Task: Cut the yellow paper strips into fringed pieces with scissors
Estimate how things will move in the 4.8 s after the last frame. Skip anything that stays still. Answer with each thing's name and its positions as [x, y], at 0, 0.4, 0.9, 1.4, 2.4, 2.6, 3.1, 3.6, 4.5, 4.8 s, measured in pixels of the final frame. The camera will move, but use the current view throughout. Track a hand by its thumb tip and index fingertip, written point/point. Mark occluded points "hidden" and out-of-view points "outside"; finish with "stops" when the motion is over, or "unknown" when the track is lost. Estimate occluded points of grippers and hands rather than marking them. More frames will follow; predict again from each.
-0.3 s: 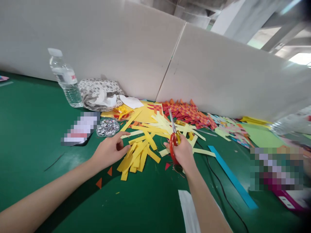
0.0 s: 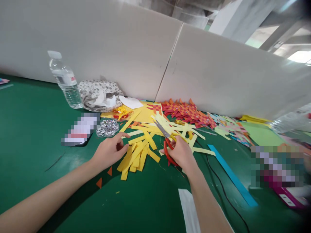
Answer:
red and yellow handled scissors: [168, 138] [170, 133] [157, 145] [160, 142] [162, 142] [165, 140] [161, 142] [168, 139] [167, 140] [170, 139]
pale yellow paper strip: [164, 151] [165, 142] [139, 160] [138, 153] [138, 149] [139, 148] [141, 150] [143, 148] [144, 150] [144, 147]
left hand: [127, 144]/[129, 139] [132, 147]/[133, 146] [138, 148]/[141, 147] [141, 158]/[144, 150] [140, 154]/[135, 156] [138, 150]/[137, 154] [139, 152]/[138, 148] [139, 150]/[140, 146] [140, 151]/[134, 156] [137, 146]/[134, 148]
right hand: [167, 151]/[173, 144] [166, 141]/[170, 139] [142, 160]/[152, 154] [146, 155]/[153, 153] [143, 153]/[154, 150] [149, 146]/[156, 147] [144, 152]/[153, 148] [151, 145]/[161, 146] [149, 146]/[159, 145] [154, 144]/[163, 143]

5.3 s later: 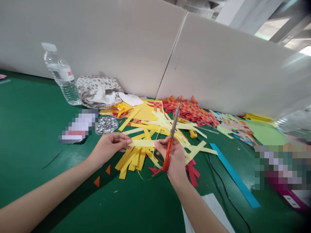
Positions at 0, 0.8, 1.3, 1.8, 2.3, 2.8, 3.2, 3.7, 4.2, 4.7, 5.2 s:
red and yellow handled scissors: [171, 138] [165, 147] [162, 143] [163, 143] [165, 141] [174, 138] [175, 137] [180, 137] [174, 137] [162, 141] [159, 143]
pale yellow paper strip: [142, 143] [131, 166] [133, 162] [137, 164] [139, 163] [147, 151] [147, 151] [146, 142] [142, 138] [134, 154] [133, 158]
left hand: [133, 141]/[130, 141] [137, 152]/[137, 154] [141, 156]/[140, 162] [143, 158]/[139, 164] [145, 162]/[141, 165] [142, 169]/[144, 160] [141, 168]/[143, 157] [137, 150]/[135, 144] [128, 136]/[127, 131] [140, 156]/[138, 156] [141, 158]/[137, 160]
right hand: [154, 142]/[163, 142] [145, 157]/[158, 153] [144, 152]/[156, 148] [145, 151]/[156, 148] [145, 149]/[157, 146] [156, 141]/[164, 142] [158, 140]/[166, 142] [161, 138]/[169, 140] [156, 142]/[165, 142] [146, 150]/[156, 148] [142, 155]/[154, 150]

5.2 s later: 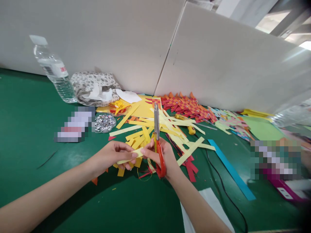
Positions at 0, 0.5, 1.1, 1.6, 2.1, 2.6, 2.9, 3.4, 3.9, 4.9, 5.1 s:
red and yellow handled scissors: [157, 140] [165, 137] [163, 138] [159, 140] [159, 140] [157, 140] [157, 141] [157, 140] [158, 140] [145, 145] [144, 145]
pale yellow paper strip: [131, 156] [137, 141] [134, 139] [131, 138] [133, 139] [133, 139] [133, 139] [134, 141] [133, 139] [115, 123] [115, 123]
left hand: [139, 155]/[136, 157] [127, 132]/[124, 131] [123, 127]/[124, 129] [139, 151]/[137, 153] [139, 153]/[136, 156] [139, 151]/[136, 156] [139, 151]/[137, 156] [139, 153]/[135, 156] [139, 152]/[135, 154] [129, 135]/[128, 136] [129, 136]/[127, 137]
right hand: [140, 152]/[152, 147] [147, 145]/[158, 143] [144, 148]/[155, 144] [140, 150]/[152, 147] [139, 153]/[152, 147] [139, 152]/[152, 147] [139, 153]/[152, 147] [139, 153]/[151, 147] [139, 152]/[152, 147] [137, 156]/[146, 145] [138, 156]/[146, 145]

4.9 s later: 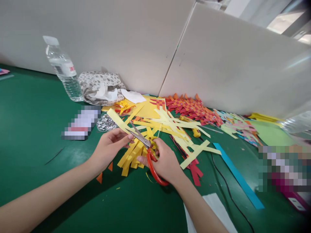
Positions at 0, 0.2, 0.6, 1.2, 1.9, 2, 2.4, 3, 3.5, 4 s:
pale yellow paper strip: [121, 123] [121, 123] [120, 123] [124, 125] [123, 124] [122, 124] [123, 124] [125, 126] stops
left hand: [134, 135]/[133, 137] [135, 136]/[132, 138] [136, 137]/[133, 138] [134, 137]/[134, 136] [130, 130]/[129, 131] [130, 131]/[128, 132] [130, 131]/[128, 133] [132, 134]/[131, 136] [132, 135]/[132, 134] [129, 130]/[126, 132]
right hand: [142, 157]/[150, 146] [142, 157]/[150, 146] [142, 157]/[152, 152] [141, 157]/[160, 156] [142, 155]/[160, 157] [141, 156]/[158, 157] [141, 156]/[159, 158] [140, 156]/[158, 157] stops

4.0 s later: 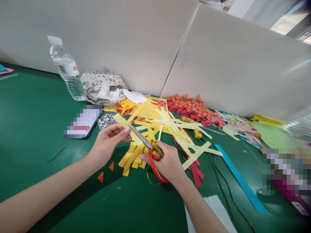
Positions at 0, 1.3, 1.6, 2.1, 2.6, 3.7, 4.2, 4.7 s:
red and yellow handled scissors: [150, 148] [150, 147] [150, 147] [150, 148] [153, 146] [161, 141] [184, 132] [174, 135]
pale yellow paper strip: [128, 128] [130, 132] [131, 133] [131, 133] [131, 132] [136, 139] [136, 144] [134, 150]
pale yellow paper strip: hidden hidden hidden hidden hidden [156, 157] [160, 155] [159, 149]
left hand: [131, 130]/[128, 131] [132, 133]/[129, 134] [133, 134]/[130, 135] [133, 134]/[130, 135] [133, 133]/[130, 135] [137, 138]/[133, 140] [139, 142]/[133, 137] [134, 143]/[135, 135]
right hand: [142, 155]/[157, 156] [141, 156]/[155, 153] [141, 156]/[157, 155] [140, 156]/[158, 158] [144, 153]/[155, 148] [149, 146]/[161, 151] [174, 131]/[174, 142] [160, 144]/[167, 145]

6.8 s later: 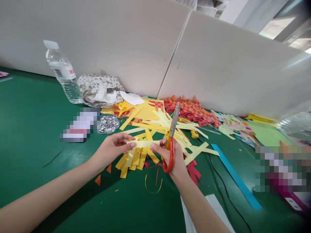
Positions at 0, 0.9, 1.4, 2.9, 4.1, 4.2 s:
red and yellow handled scissors: [171, 137] [175, 136] [173, 138] [179, 136] [173, 137] [173, 137]
left hand: [136, 144]/[135, 141] [135, 143]/[133, 141] [134, 143]/[134, 140] [135, 142]/[137, 140] [129, 133]/[127, 135] [129, 133]/[127, 135]
right hand: [151, 145]/[163, 143] [157, 141]/[166, 142] [158, 140]/[166, 141] [160, 137]/[168, 141] [154, 143]/[163, 142] [154, 142]/[163, 143]

